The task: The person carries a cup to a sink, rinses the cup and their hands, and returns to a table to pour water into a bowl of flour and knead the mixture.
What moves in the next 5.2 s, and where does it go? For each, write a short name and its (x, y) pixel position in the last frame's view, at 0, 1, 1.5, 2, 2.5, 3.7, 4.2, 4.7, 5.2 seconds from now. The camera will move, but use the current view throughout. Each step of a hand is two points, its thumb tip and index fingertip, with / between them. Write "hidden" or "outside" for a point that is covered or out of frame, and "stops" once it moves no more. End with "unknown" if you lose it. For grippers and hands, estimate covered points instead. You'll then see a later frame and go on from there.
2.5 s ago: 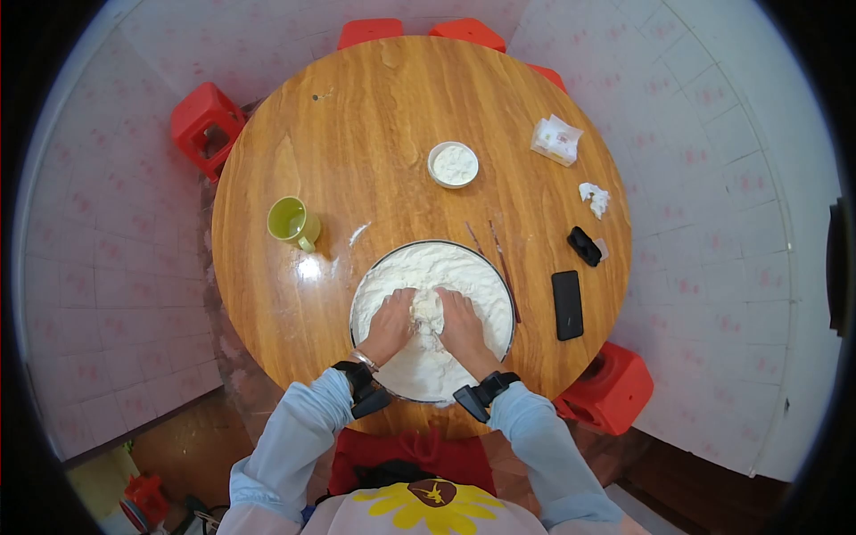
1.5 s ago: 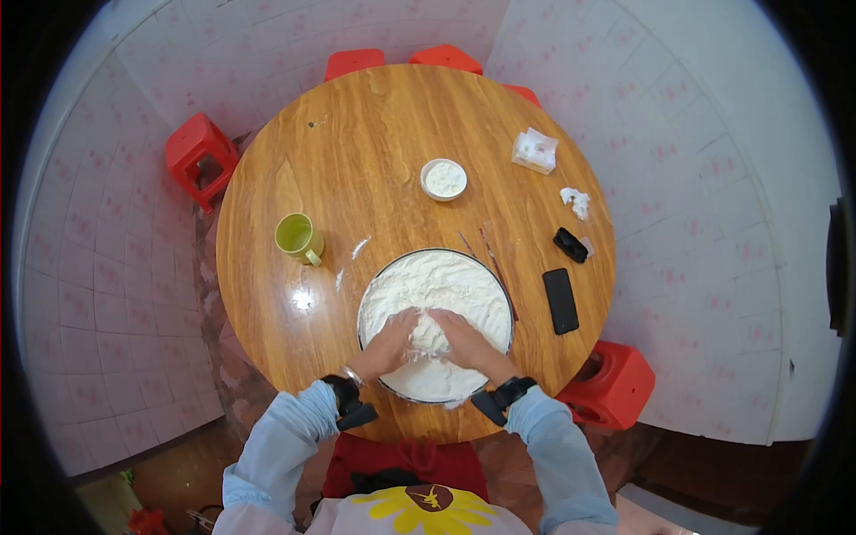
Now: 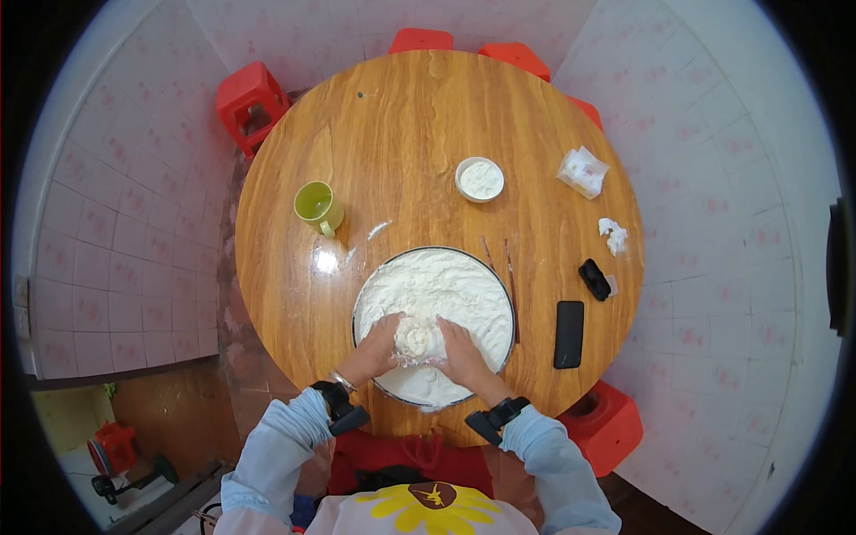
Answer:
lump of white dough: (417, 340) (427, 338) (422, 345) (430, 312) (428, 334) stops
left hand: (408, 358)/(404, 315) (405, 346)/(406, 309) (411, 355)/(417, 320) (415, 317)/(415, 292) (409, 328)/(413, 309) (405, 322)/(404, 302) (401, 322)/(400, 306) (409, 320)/(404, 308) (417, 333)/(409, 303)
right hand: (430, 359)/(439, 318) (446, 353)/(443, 315) (434, 363)/(435, 321) (433, 330)/(447, 306) (446, 353)/(446, 313) (446, 302)/(438, 288) (457, 315)/(463, 303) (449, 318)/(448, 300) (430, 338)/(434, 304)

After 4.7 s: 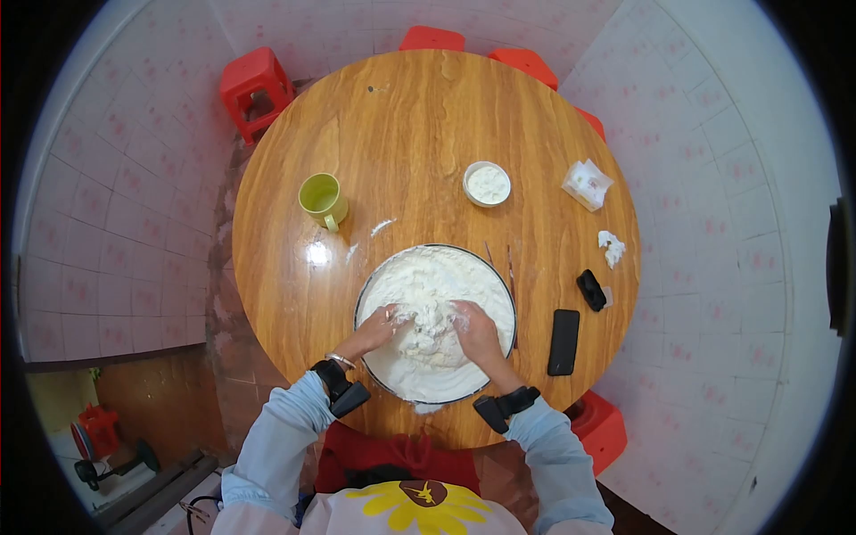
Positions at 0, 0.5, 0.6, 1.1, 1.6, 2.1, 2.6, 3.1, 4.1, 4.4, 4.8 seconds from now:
lump of white dough: (431, 336) (426, 333) (425, 331) (426, 330) (427, 340) (421, 343) (421, 326) (431, 322) (429, 307) (430, 315) (429, 328)
left hand: (410, 321)/(404, 308) (417, 334)/(410, 303) (416, 333)/(411, 304) (409, 328)/(418, 303) (410, 341)/(411, 305) (409, 352)/(417, 321) (409, 328)/(416, 301) (422, 325)/(417, 291) (419, 311)/(422, 283) (416, 328)/(421, 287) (417, 334)/(418, 308)
right hand: (452, 321)/(452, 303) (429, 339)/(435, 305) (432, 337)/(436, 303) (439, 327)/(441, 295) (435, 337)/(433, 318) (437, 350)/(429, 318) (439, 319)/(432, 304) (449, 327)/(442, 302) (446, 307)/(445, 286) (442, 326)/(441, 298) (445, 338)/(439, 313)

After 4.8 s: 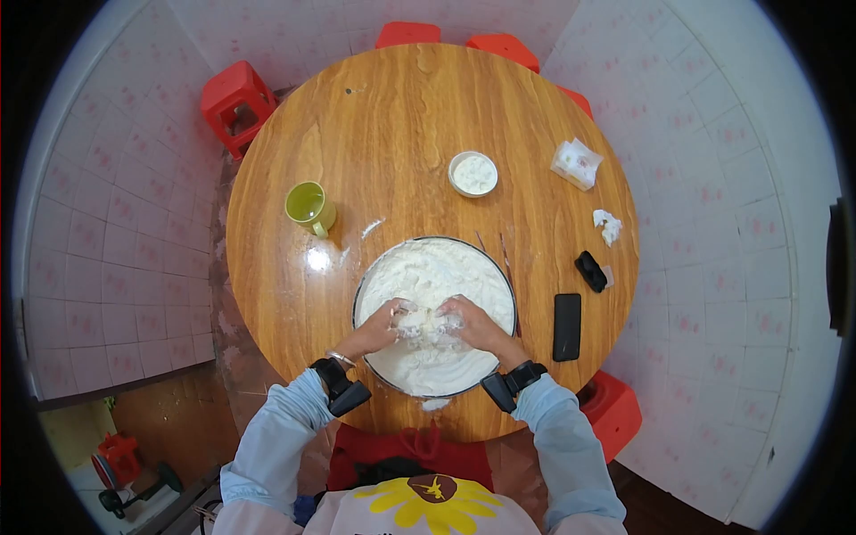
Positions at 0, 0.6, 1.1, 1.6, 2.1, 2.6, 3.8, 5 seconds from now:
lump of white dough: (427, 325) (423, 318) (423, 320) (425, 345) (420, 329) (438, 327) (433, 333) (428, 335)
left hand: (415, 332)/(415, 306) (411, 326)/(416, 300) (411, 326)/(416, 296) (414, 360)/(421, 329) (411, 332)/(412, 310) (416, 331)/(407, 311) (408, 335)/(400, 314) (417, 323)/(423, 292)
right hand: (444, 333)/(435, 308) (434, 320)/(430, 301) (437, 324)/(433, 302) (435, 351)/(429, 322) (431, 324)/(430, 314) (471, 300)/(470, 289) (455, 323)/(457, 299) (443, 317)/(441, 297)

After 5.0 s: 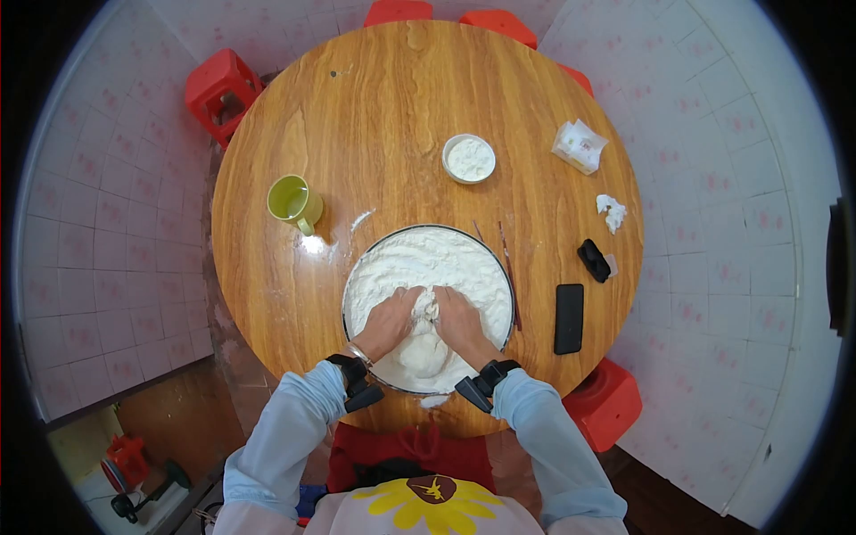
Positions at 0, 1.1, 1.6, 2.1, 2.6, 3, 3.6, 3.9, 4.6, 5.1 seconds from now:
lump of white dough: (424, 334) (422, 331) (422, 315) (421, 325) (415, 345) (417, 324) (422, 326) (422, 331) (423, 299) (424, 315)
left hand: (412, 321)/(417, 289) (411, 345)/(416, 301) (411, 308)/(414, 274) (407, 341)/(408, 294) (400, 355)/(408, 320) (404, 322)/(413, 291) (406, 330)/(405, 287) (409, 346)/(416, 303) (408, 308)/(416, 276) (409, 326)/(414, 292)
right hand: (439, 313)/(436, 293) (435, 340)/(427, 304) (439, 306)/(434, 276) (435, 341)/(429, 303) (431, 353)/(420, 317) (431, 326)/(426, 292) (441, 345)/(433, 305) (439, 344)/(429, 301) (437, 310)/(431, 280) (438, 327)/(436, 290)

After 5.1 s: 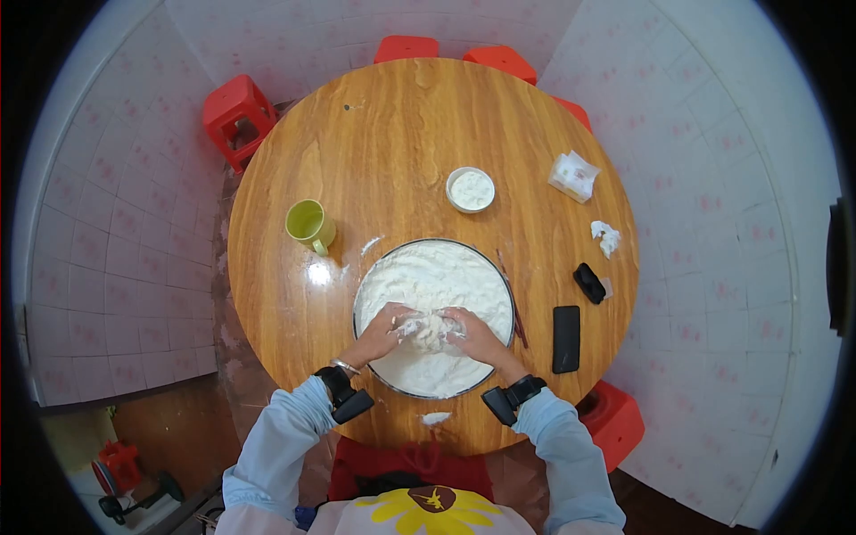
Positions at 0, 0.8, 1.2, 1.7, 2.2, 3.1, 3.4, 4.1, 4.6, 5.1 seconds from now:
lump of white dough: (428, 332) (424, 325) (427, 317) (427, 333) (424, 335) (435, 346) (436, 342) (423, 346) (428, 338) (428, 352)
left hand: (414, 342)/(420, 310) (413, 335)/(415, 301) (412, 324)/(406, 296) (421, 354)/(402, 319) (414, 347)/(405, 314) (403, 326)/(398, 312) (423, 314)/(418, 305) (406, 340)/(415, 311) (410, 330)/(413, 303) (424, 365)/(419, 322)
right hand: (441, 343)/(440, 308) (437, 334)/(438, 304) (438, 312)/(444, 292) (445, 346)/(437, 310) (440, 338)/(441, 312) (457, 298)/(454, 283) (457, 315)/(452, 307) (433, 338)/(423, 307) (442, 311)/(440, 295) (443, 365)/(439, 329)

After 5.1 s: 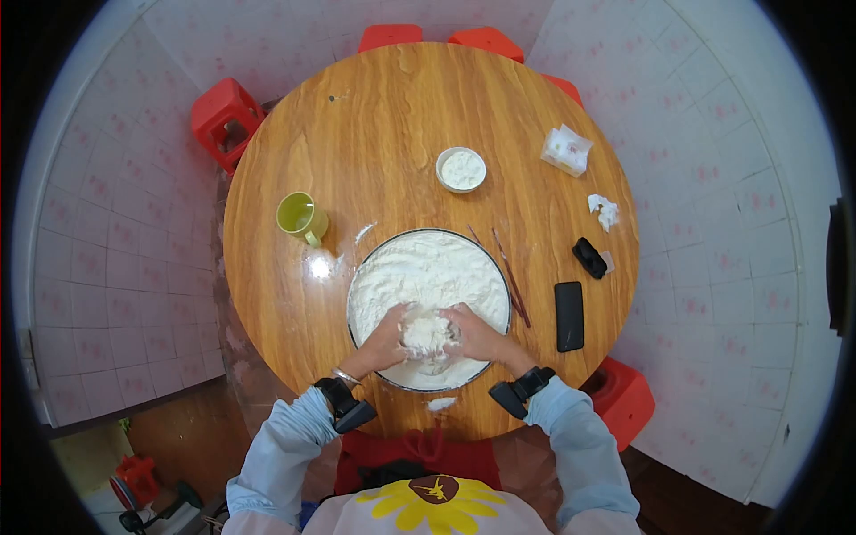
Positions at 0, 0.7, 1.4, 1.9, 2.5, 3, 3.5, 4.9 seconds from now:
lump of white dough: (427, 337) (428, 326) (427, 342) (421, 344) (427, 322) (426, 343) (420, 341) (415, 303)
left hand: (424, 351)/(416, 308) (418, 323)/(420, 293) (424, 352)/(417, 312) (418, 357)/(412, 318) (417, 322)/(412, 293) (430, 360)/(420, 315) (414, 357)/(411, 317) (401, 292)/(398, 285)
right hand: (444, 350)/(437, 313) (438, 324)/(437, 288) (441, 337)/(436, 312) (421, 339)/(425, 319) (428, 289)/(428, 281) (432, 322)/(433, 311) (421, 335)/(422, 314) (417, 263)/(428, 255)

